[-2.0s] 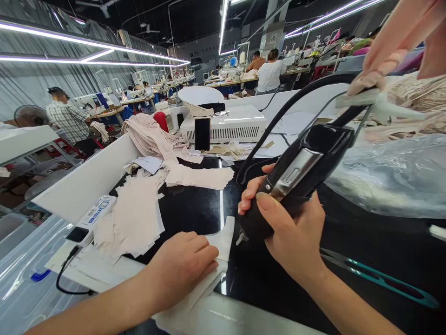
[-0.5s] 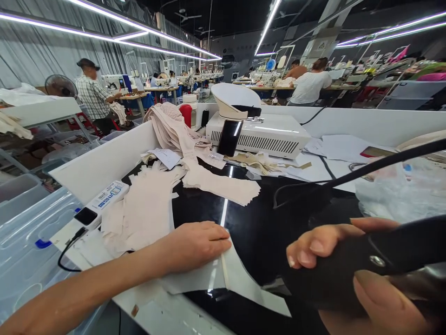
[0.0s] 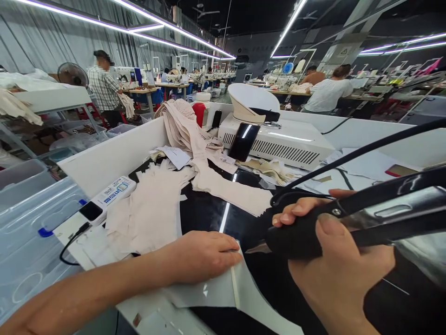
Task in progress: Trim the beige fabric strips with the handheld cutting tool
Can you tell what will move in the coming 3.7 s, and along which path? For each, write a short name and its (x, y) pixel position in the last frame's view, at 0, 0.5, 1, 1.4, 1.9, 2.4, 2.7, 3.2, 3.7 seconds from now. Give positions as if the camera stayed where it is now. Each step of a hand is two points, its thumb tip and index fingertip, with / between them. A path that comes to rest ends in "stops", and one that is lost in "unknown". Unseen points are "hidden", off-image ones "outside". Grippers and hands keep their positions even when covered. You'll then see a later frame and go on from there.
black handheld cutting tool: (373, 221) (373, 223) (387, 233) (404, 240) (407, 240) (394, 238) (429, 257) (412, 254) (438, 269)
left hand: (228, 258)/(237, 259) (231, 260)/(241, 262) (231, 259)/(238, 260) (229, 257)/(237, 260) (236, 275)/(236, 281) (230, 277)/(240, 283) (238, 280)/(238, 284) (236, 291)/(243, 298) (233, 291)/(242, 301)
right hand: (293, 202)/(323, 194) (293, 204)/(324, 197) (306, 213)/(331, 204) (315, 217)/(345, 210) (330, 229)/(353, 219) (320, 230)/(341, 220) (345, 242)/(371, 231) (342, 250)/(359, 232) (361, 264)/(376, 246)

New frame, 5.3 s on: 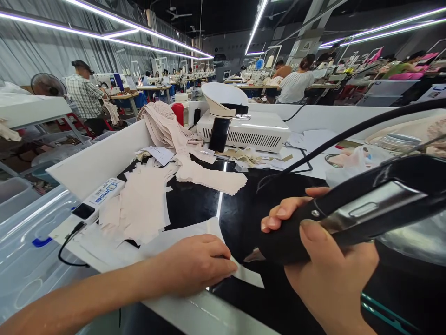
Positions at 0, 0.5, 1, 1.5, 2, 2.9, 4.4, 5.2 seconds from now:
black handheld cutting tool: (359, 212) (432, 201) stops
curved beige fabric piece: (203, 248) (208, 249) (216, 177) (213, 179) (209, 180) stops
curved beige fabric piece: hidden hidden hidden hidden hidden hidden (191, 224) (192, 238)
left hand: (227, 268)/(229, 270) (229, 238)/(221, 240) (202, 156)/(209, 151) (197, 160)/(194, 157) (193, 163)/(192, 161) (191, 162)/(187, 159) (204, 202)/(191, 204) (205, 208)/(192, 218)

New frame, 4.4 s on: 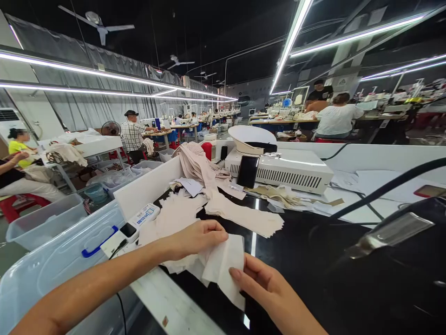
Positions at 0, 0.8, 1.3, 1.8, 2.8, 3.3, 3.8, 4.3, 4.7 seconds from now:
black handheld cutting tool: (394, 237) (394, 237) (394, 237) (394, 237) (394, 237) (394, 237) outside (420, 289) (401, 299)
curved beige fabric piece: (222, 263) (222, 281) (244, 279) (245, 280) (236, 285) (240, 284) (237, 277) (240, 275) (241, 276)
left hand: (235, 241)/(221, 242) (236, 248)/(222, 258) outside/(249, 304) (249, 327)/(244, 307) (212, 261)/(211, 267) (218, 266)/(227, 278) outside/(251, 334) (273, 325)/(267, 329) (281, 334)/(275, 334)
right hand: (226, 266)/(213, 264) (214, 307)/(239, 321) (266, 266)/(248, 265) (285, 266)/(254, 255) (283, 287)/(254, 280) (311, 327)/(277, 297) (370, 249)/(411, 224) (315, 263)/(356, 246) (315, 272)/(353, 251)

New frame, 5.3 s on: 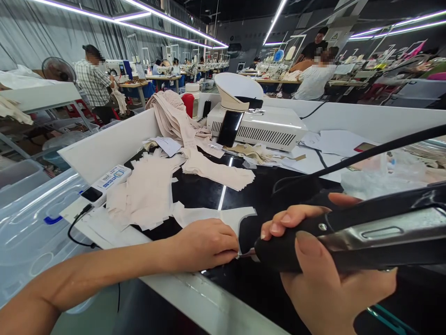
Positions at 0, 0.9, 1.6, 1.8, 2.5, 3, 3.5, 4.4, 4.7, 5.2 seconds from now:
black handheld cutting tool: hidden (353, 232) (337, 230) (339, 227) (345, 219) (346, 218) hidden hidden outside hidden
curved beige fabric piece: (213, 221) (214, 219) (213, 219) (214, 219) (213, 219) (213, 219) (214, 220) (205, 252) (203, 249) (202, 248)
left hand: (239, 255)/(234, 256) (226, 243)/(232, 255) (224, 245)/(231, 258) (224, 245)/(231, 258) (229, 247)/(233, 255) (231, 249)/(233, 253) (225, 242)/(235, 251) (248, 261)/(252, 255) (247, 264)/(249, 253) (243, 262)/(246, 253)
right hand: (285, 218)/(325, 197) (285, 216)/(323, 199) (286, 216)/(319, 201) (286, 215)/(319, 200) (286, 209)/(319, 196) (290, 212)/(319, 195) (284, 217)/(314, 201) (317, 201)/(364, 197) stops

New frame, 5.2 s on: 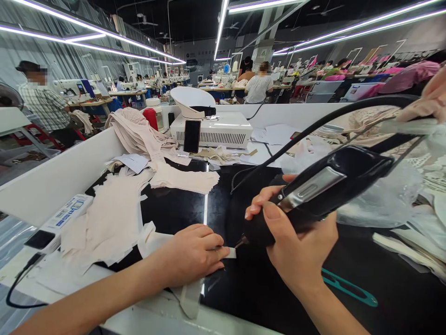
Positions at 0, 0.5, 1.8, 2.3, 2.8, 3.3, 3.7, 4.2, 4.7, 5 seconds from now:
black handheld cutting tool: (315, 193) (312, 195) (316, 198) (313, 197) (290, 192) (305, 195) (305, 204) (314, 204) (320, 211) (327, 226)
curved beige fabric piece: (183, 262) (183, 263) (188, 262) (189, 263) (191, 262) (190, 262) (188, 262) (190, 261) (190, 259) (188, 254)
left hand: (222, 264)/(224, 253) (223, 265)/(224, 253) (212, 259)/(213, 254) (212, 256)/(211, 255) (213, 254)/(211, 256) (212, 256)/(212, 256) (212, 255)/(212, 255) (211, 255)/(212, 256) (194, 260)/(214, 252) (185, 272)/(208, 256)
right hand: (252, 193)/(282, 182) (249, 193)/(279, 184) (257, 199)/(280, 185) (255, 195)/(281, 184) (235, 193)/(259, 181) (245, 192)/(271, 182) (249, 204)/(267, 188) (255, 202)/(275, 188) (252, 210)/(277, 195) (249, 215)/(281, 205)

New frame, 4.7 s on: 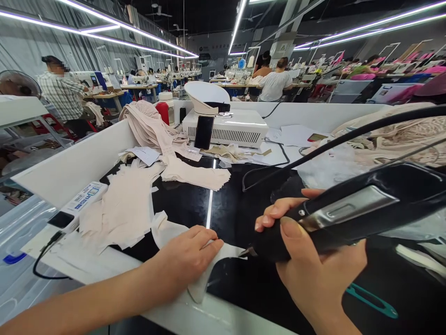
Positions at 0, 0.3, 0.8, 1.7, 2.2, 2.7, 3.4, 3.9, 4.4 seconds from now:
black handheld cutting tool: (348, 212) (355, 228) (356, 244) (310, 210) (306, 203) (295, 204) (287, 210) (275, 201) (274, 194)
curved beige fabric piece: (197, 251) (195, 247) (194, 245) (191, 242) (193, 244) (193, 246) (197, 250) (197, 248) (195, 244)
left hand: (201, 252)/(221, 247) (192, 263)/(215, 251) (194, 254)/(204, 260) (226, 300)/(220, 256) (226, 309)/(222, 263) (219, 296)/(222, 262) (214, 303)/(214, 265) (216, 305)/(212, 267) (217, 301)/(214, 266)
right hand: (272, 207)/(298, 194) (267, 212)/(302, 204) (273, 226)/(308, 216) (248, 202)/(282, 190) (245, 198)/(274, 187) (235, 195)/(264, 189) (233, 201)/(265, 189) (227, 193)/(254, 183) (226, 191)/(249, 185)

